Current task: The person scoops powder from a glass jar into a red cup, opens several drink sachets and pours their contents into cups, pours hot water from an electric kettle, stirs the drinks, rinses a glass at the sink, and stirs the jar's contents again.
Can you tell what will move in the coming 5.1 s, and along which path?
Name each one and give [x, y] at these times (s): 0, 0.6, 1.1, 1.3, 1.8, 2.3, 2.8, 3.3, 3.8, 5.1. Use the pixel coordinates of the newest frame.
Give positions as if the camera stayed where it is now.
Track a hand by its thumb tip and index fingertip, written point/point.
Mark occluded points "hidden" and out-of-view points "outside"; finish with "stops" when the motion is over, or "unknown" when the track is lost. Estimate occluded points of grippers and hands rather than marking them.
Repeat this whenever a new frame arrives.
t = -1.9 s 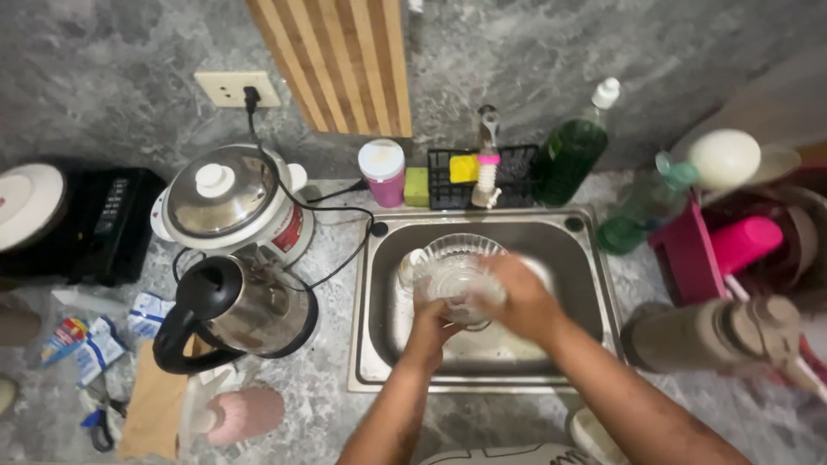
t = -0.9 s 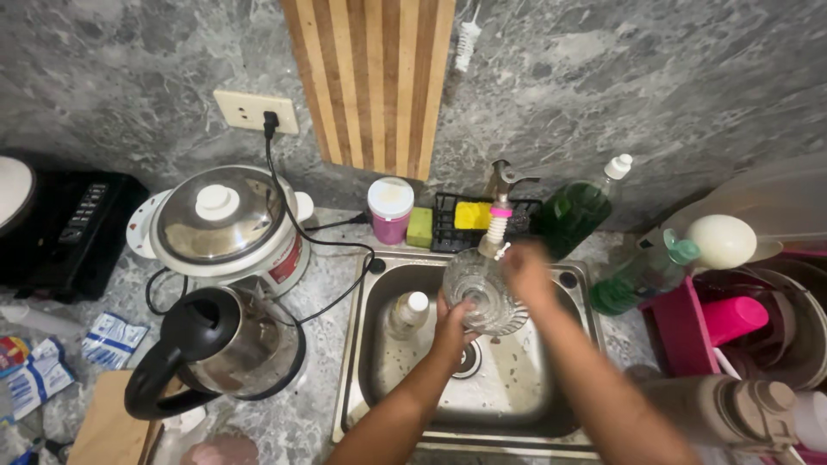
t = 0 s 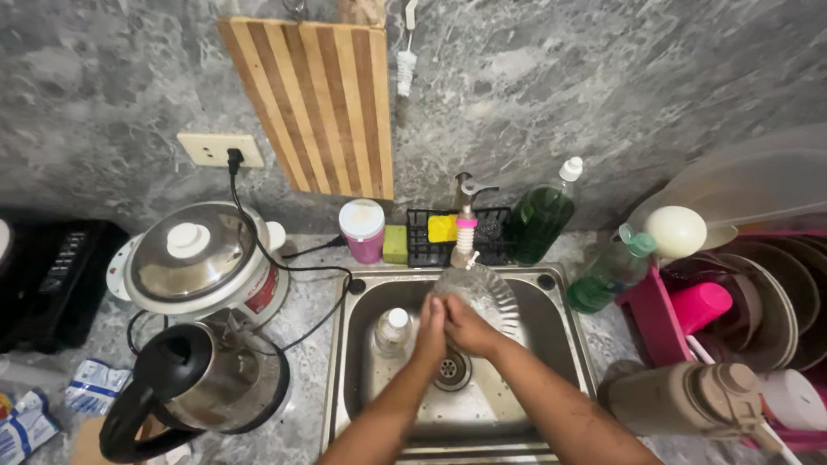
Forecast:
clear ribbed glass bowl: [476, 305] [487, 314] [472, 308] [461, 308] [464, 308] [470, 312] outside outside hidden hidden
metal faucet lever: [476, 189] [476, 189] [476, 189] [476, 189] [476, 189] [476, 189] [476, 189] [472, 196] [469, 203] [471, 229]
left hand: [435, 293]/[435, 280] [448, 296]/[464, 305] [425, 283]/[436, 277] [418, 271]/[427, 276] [434, 304]/[449, 296] [453, 325]/[458, 315] [464, 290]/[466, 312] [505, 227]/[495, 178] [491, 228]/[488, 205] [481, 458]/[472, 405]
right hand: [444, 324]/[440, 309] [520, 328]/[523, 292] [508, 313]/[502, 297] [495, 288]/[487, 287] [486, 290]/[491, 297] [519, 347]/[512, 297] outside outside unknown

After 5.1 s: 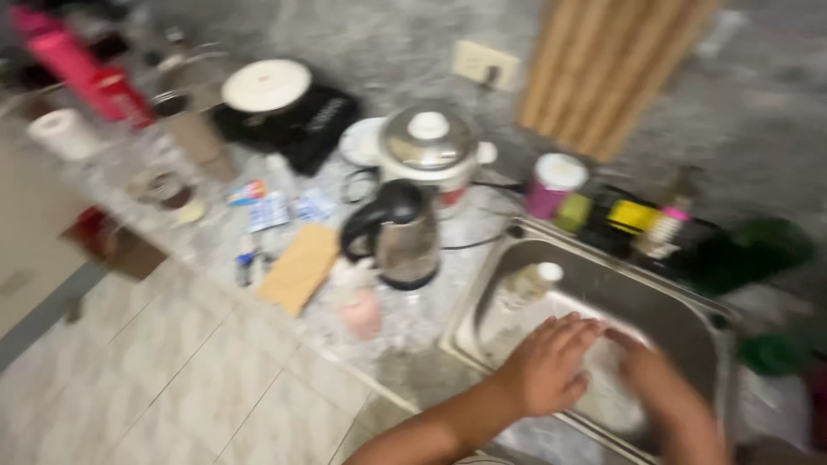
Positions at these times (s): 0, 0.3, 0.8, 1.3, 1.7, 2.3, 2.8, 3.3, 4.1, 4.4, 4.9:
steel electric kettle with black handle: [398, 235] [398, 235] [398, 235] [362, 219] [410, 245] [452, 243] [261, 212] [199, 159] [173, 145] [162, 136] [162, 132]
small glass jar of pale powder: [172, 194] [172, 194] [172, 194] [172, 194] [187, 188] [192, 191] [206, 190] [200, 183] [201, 189] stops
left hand: [582, 380]/[597, 335] [431, 407]/[453, 366] [223, 398]/[231, 388] [168, 219]/[137, 187] [182, 196]/[173, 155] [183, 201]/[181, 157] [190, 204]/[190, 154] [185, 198]/[182, 149] [187, 201]/[186, 154] stops
right hand: [622, 363]/[609, 330] [488, 365]/[493, 346] [246, 295]/[244, 284] [299, 171]/[310, 163] [368, 193]/[381, 201] [373, 237]/[395, 248] [200, 182]/[220, 156] [141, 120]/[146, 103] [125, 108]/[137, 94] [118, 103]/[127, 90] [129, 101]/[137, 86]

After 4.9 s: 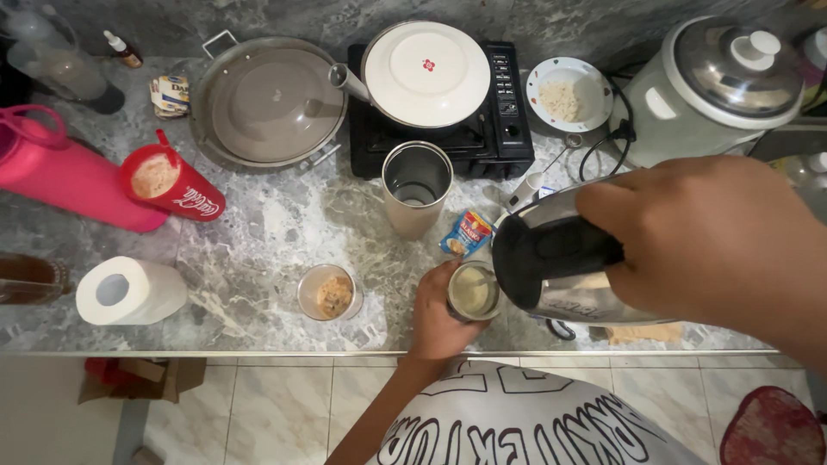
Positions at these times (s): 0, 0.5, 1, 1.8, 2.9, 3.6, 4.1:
steel electric kettle with black handle: [584, 258] [598, 268] [816, 226] [766, 179] [741, 199] stops
small glass jar of pale powder: [474, 291] [468, 287] [444, 293] [444, 298] [446, 308] [450, 318] [455, 330]
white handheld milk frother: [525, 189] [525, 189] [525, 189] [525, 189] [539, 195] [544, 408] [489, 370]
left hand: [489, 315]/[457, 262] [490, 308]/[446, 257] [472, 309]/[423, 262] [471, 312]/[423, 274] [453, 329]/[427, 275] [449, 339]/[437, 293] [460, 356]/[444, 307]
right hand: [633, 246]/[604, 216] [670, 268]/[666, 222] outside [763, 202]/[808, 212] [523, 198]/[536, 177] [545, 439]/[556, 401] [476, 386]/[482, 353]

